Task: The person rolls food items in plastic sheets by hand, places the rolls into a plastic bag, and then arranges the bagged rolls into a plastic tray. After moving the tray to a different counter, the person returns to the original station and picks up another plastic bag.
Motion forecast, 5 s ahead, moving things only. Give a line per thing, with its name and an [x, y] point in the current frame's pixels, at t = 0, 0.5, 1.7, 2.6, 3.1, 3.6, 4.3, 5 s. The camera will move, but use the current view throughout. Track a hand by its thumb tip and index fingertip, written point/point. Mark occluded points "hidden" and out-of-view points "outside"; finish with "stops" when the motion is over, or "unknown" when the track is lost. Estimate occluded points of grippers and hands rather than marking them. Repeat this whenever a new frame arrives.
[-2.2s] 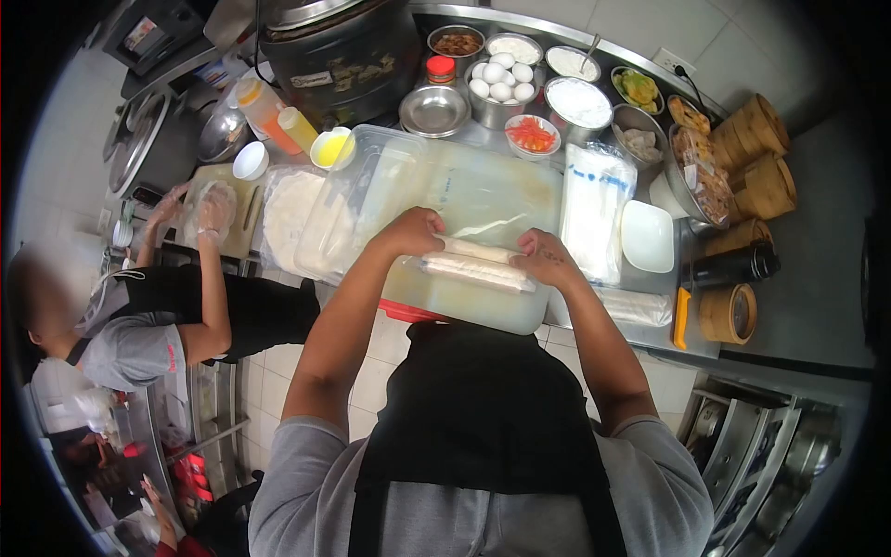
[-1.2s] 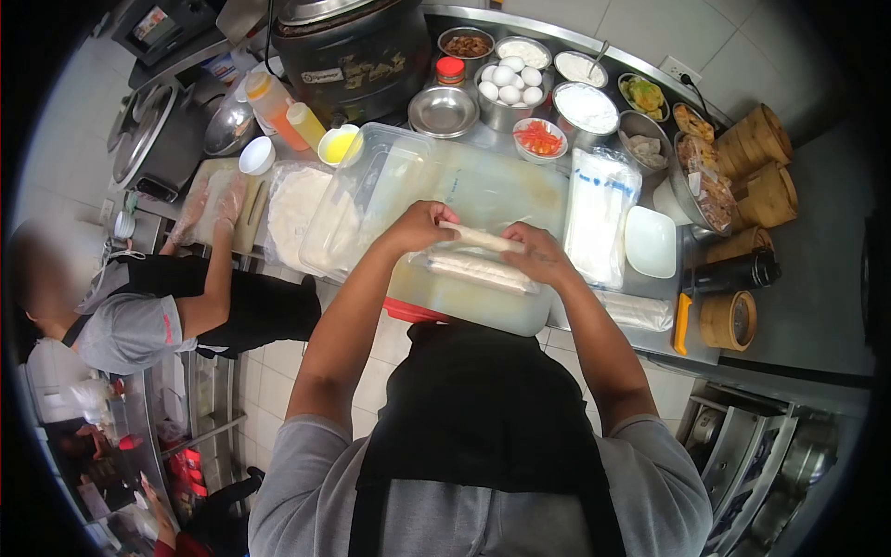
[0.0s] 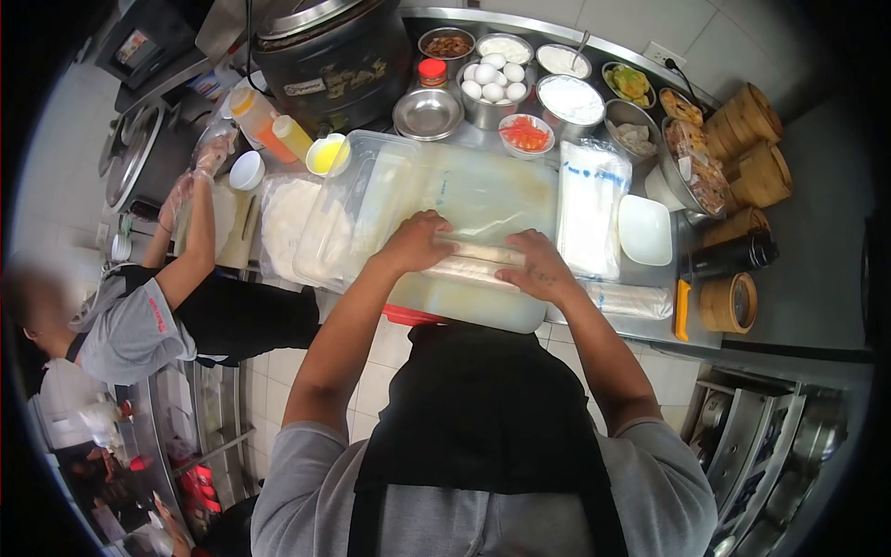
clear plastic bag of spring rolls: [475, 267] [472, 263] [474, 267] [476, 270] [476, 270] [477, 271] [477, 269] [480, 239]
left hand: [453, 247]/[447, 228] [463, 251]/[458, 226] [458, 261]/[462, 233] [440, 283]/[460, 244] [442, 279]/[462, 242] [441, 285]/[459, 239] [441, 281]/[457, 246] [451, 227]/[444, 227]
right hand: [503, 269]/[511, 237] [484, 291]/[487, 241] [479, 288]/[490, 244] [500, 292]/[502, 255] [502, 292]/[500, 255] [502, 295]/[507, 254] [505, 291]/[506, 257] [512, 237]/[517, 230]

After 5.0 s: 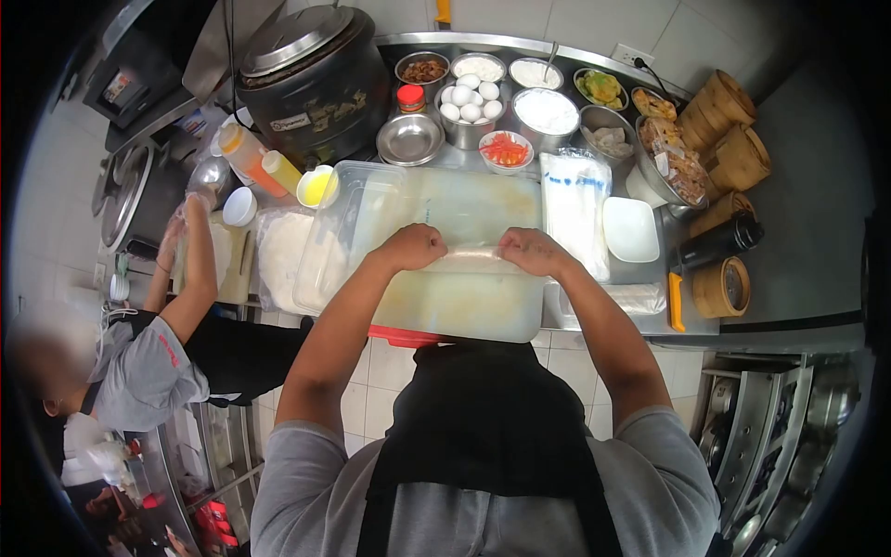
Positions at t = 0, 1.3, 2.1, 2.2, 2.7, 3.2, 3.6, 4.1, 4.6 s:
clear plastic bag of spring rolls: [471, 256] [466, 252] [471, 249] [472, 250] [462, 251] [463, 254] [461, 253] [468, 256] [469, 280]
left hand: [441, 247]/[435, 248] [455, 215]/[459, 217] [455, 232]/[451, 220] [455, 231]/[450, 222] [447, 200]/[441, 217] [447, 204]/[439, 224] [451, 219]/[444, 218] [437, 273]/[448, 235] [438, 297]/[443, 264]
right hand: [501, 251]/[505, 244] [451, 269]/[449, 237] [487, 271]/[486, 230] [488, 272]/[489, 232] [449, 273]/[444, 234] [444, 274]/[440, 235] [475, 273]/[475, 234] [491, 274]/[491, 240] [494, 296]/[495, 262]

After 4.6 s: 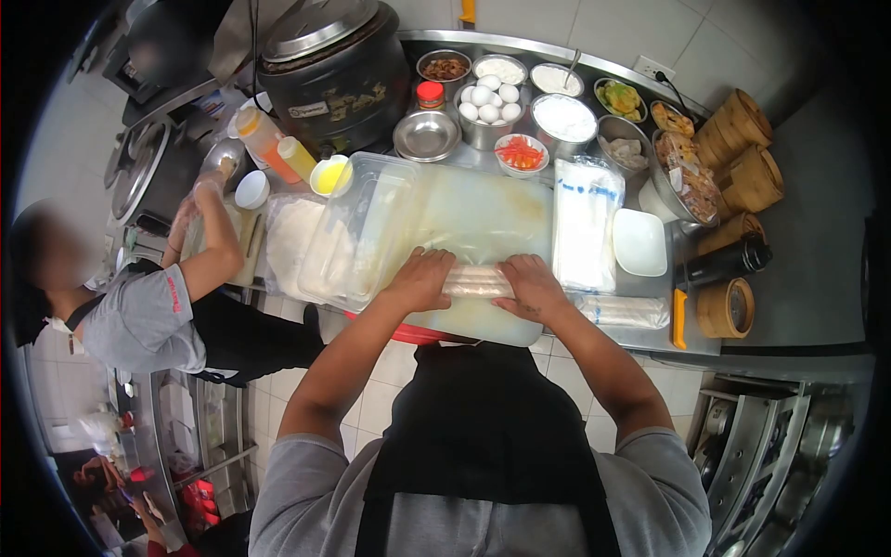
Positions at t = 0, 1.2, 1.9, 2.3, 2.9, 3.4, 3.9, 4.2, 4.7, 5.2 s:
clear plastic bag of spring rolls: [475, 280] [478, 287] [477, 289] [479, 288] [481, 263] [480, 255] [480, 262] [497, 263] [502, 298] [505, 350]
left hand: [443, 295]/[450, 262] [448, 245]/[463, 225] [442, 303]/[459, 269] [438, 296]/[452, 267] [447, 259]/[448, 250] [449, 241]/[451, 237] [460, 275]/[470, 243] [471, 278]/[492, 245] [478, 313]/[499, 284] [481, 367]/[507, 337]
right hand: [499, 298]/[502, 264] [445, 307]/[445, 270] [509, 306]/[501, 270] [511, 303]/[507, 273] [510, 263]/[515, 259] [510, 254]/[514, 240] [491, 279]/[489, 243] [495, 296]/[505, 274] [498, 353]/[507, 355] [508, 346]/[482, 337]

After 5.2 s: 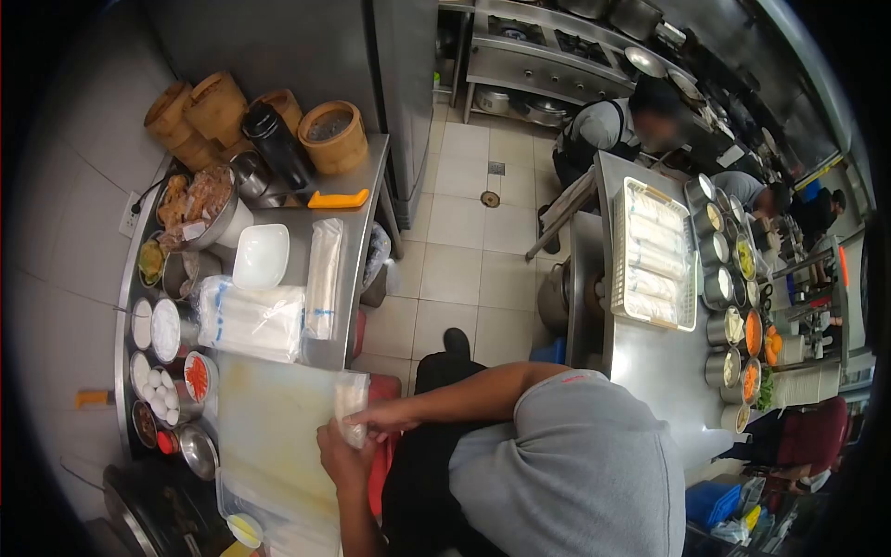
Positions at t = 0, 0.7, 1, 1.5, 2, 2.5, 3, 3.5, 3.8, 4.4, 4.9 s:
clear plastic bag of spring rolls: [352, 414] [457, 313] [579, 281] [665, 282] [667, 282] [671, 281] [666, 282] [662, 275] [662, 271] [657, 281] [657, 281]
left hand: [369, 437]/[335, 418] [447, 325]/[426, 294] [555, 282]/[551, 269] [657, 275]/[652, 269] [651, 272]/[647, 260] [646, 284]/[654, 268] [642, 289]/[655, 265] [644, 287]/[652, 254] [645, 294]/[654, 249] unknown
right hand: [344, 416]/[349, 429] [467, 296]/[442, 290] [591, 270]/[571, 262] [681, 282]/[670, 275] [678, 281]/[669, 280] [679, 285]/[670, 284] [670, 303]/[686, 281] [662, 294]/[673, 267] [662, 288]/[674, 264] [657, 235]/[666, 224] [665, 242]/[676, 230]

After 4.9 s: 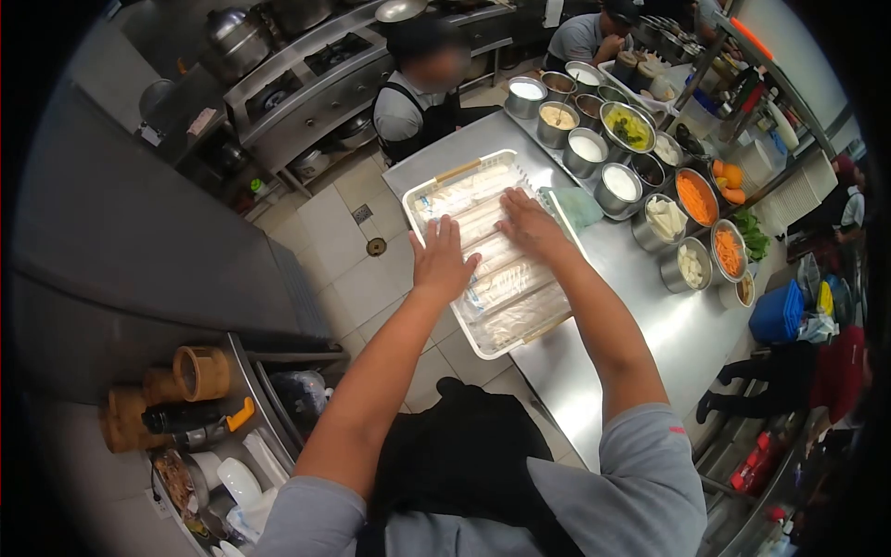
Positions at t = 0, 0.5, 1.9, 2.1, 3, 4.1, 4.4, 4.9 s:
left hand: [477, 254]/[450, 219] [439, 260]/[412, 242] [382, 389]/[382, 382] [377, 401]/[377, 395] [369, 458]/[370, 450] [384, 519]/[380, 508] [381, 531]/[378, 521] [337, 555]/[358, 556]
right hand: [500, 223]/[506, 194] [499, 308]/[485, 254] [495, 313]/[496, 295] [459, 236]/[441, 220] [495, 268]/[485, 262] [448, 363]/[455, 353] [396, 452]/[393, 450] [324, 522]/[324, 514]

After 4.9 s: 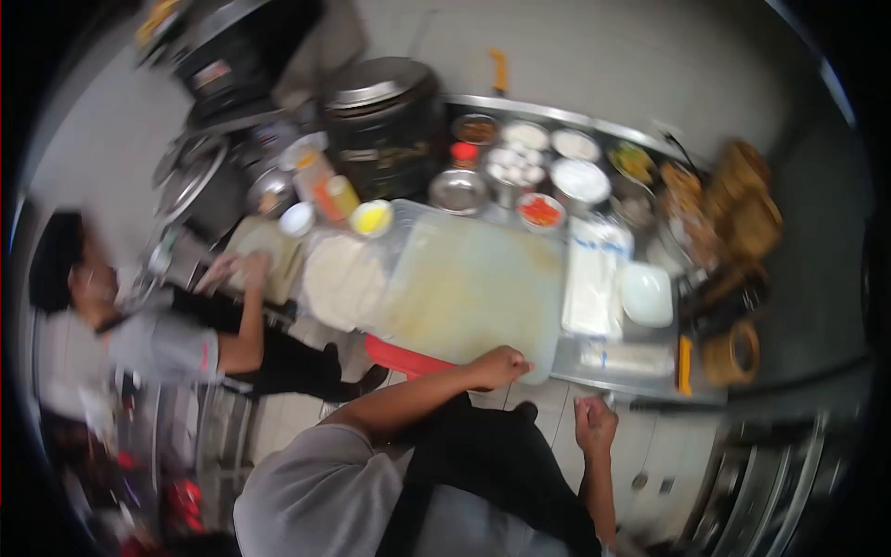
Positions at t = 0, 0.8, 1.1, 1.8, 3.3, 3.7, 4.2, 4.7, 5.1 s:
left hand: [532, 361]/[509, 373] [447, 412]/[440, 420] [401, 445]/[402, 452] [354, 542]/[354, 544] outside stops
right hand: [573, 398]/[578, 403] [471, 345]/[474, 325] [461, 354]/[463, 332] [461, 379]/[462, 352] [487, 358]/[485, 354] [610, 235]/[610, 224] [596, 219]/[595, 222] [593, 233]/[591, 227] [594, 220]/[595, 210]

